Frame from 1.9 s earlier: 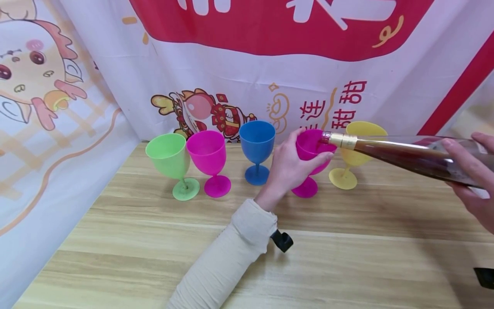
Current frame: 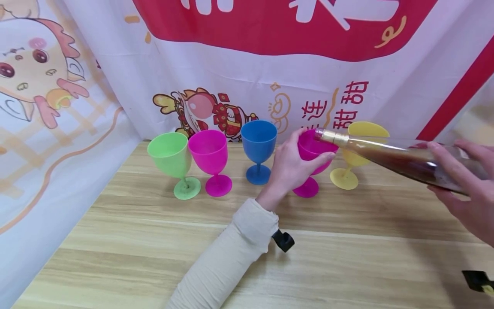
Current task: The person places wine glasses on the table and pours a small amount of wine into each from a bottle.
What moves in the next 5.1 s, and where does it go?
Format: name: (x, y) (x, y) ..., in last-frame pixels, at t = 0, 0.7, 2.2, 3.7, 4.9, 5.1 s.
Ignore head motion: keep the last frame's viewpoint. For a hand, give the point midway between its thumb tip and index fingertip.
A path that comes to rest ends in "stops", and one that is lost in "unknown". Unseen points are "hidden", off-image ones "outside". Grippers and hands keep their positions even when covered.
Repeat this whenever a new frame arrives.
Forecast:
clear glass wine bottle: (410, 160) (380, 164) (380, 165) (401, 162) (378, 165) (375, 167)
left hand: (314, 140) (313, 140) (316, 131) (258, 126) stops
right hand: (429, 167) (383, 173) (379, 181) (382, 185) (373, 191) (371, 189)

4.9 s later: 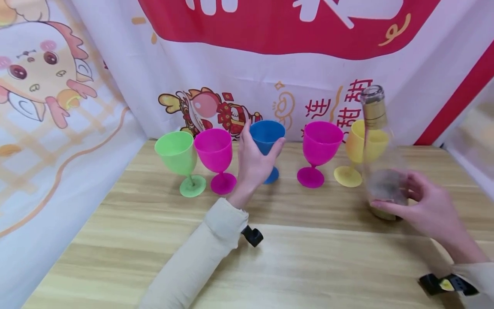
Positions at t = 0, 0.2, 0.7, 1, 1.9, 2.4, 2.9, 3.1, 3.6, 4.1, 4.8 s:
clear glass wine bottle: (382, 163) (379, 165) (378, 165) (389, 160) stops
blue plastic goblet: (268, 147) (268, 147) (272, 154) (275, 160) (280, 166) (279, 166) (279, 167) (280, 167) hidden hidden hidden
left hand: (262, 127) (262, 128) (267, 137) (270, 141) (276, 150) stops
right hand: (377, 188) (374, 187) (383, 184) (395, 177) (408, 165) (416, 168) stops

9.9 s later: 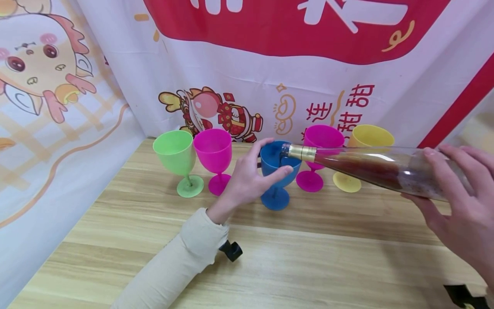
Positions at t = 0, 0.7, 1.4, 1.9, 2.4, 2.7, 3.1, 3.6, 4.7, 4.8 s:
clear glass wine bottle: (387, 168) (385, 169) (364, 177) (353, 180) (346, 177) (348, 181) (354, 178) (360, 177) (364, 178) (365, 178)
blue plastic goblet: (279, 168) (279, 168) (279, 169) (280, 168) (280, 168) (277, 166) (276, 160) (275, 153) stops
left hand: (278, 153) (277, 153) (277, 153) (276, 153) (276, 152) (274, 148) (273, 142) (271, 135) (261, 132) (254, 131)
right hand: (415, 172) (411, 173) (385, 185) (367, 196) (357, 194) (357, 193) (359, 195) (363, 195) stops

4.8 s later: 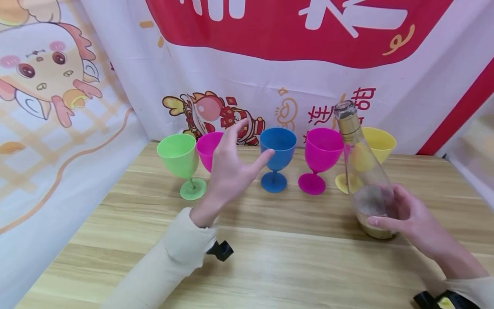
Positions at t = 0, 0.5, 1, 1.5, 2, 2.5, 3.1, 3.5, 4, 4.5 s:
clear glass wine bottle: (367, 180) (365, 181) (366, 179) (366, 179) (367, 179) (367, 179) (370, 179) (368, 178) (362, 179) (353, 186)
magenta plastic goblet: (208, 155) (222, 154) (227, 155) (232, 152) (233, 152) (232, 152) (233, 154) (236, 160) (243, 169) (252, 174)
left hand: (256, 134) (228, 134) (233, 139) (236, 132) (233, 131) (227, 132) (229, 138) (231, 146) (240, 154) (253, 160)

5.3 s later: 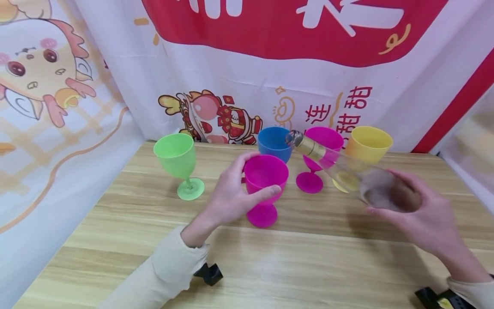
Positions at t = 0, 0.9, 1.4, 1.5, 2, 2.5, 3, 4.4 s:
clear glass wine bottle: (365, 180) (366, 181) (372, 181) (372, 181) (373, 180) (375, 179) stops
right hand: (372, 192) (383, 186) (391, 185) (392, 184) (398, 182) (403, 180) (404, 180) (407, 177)

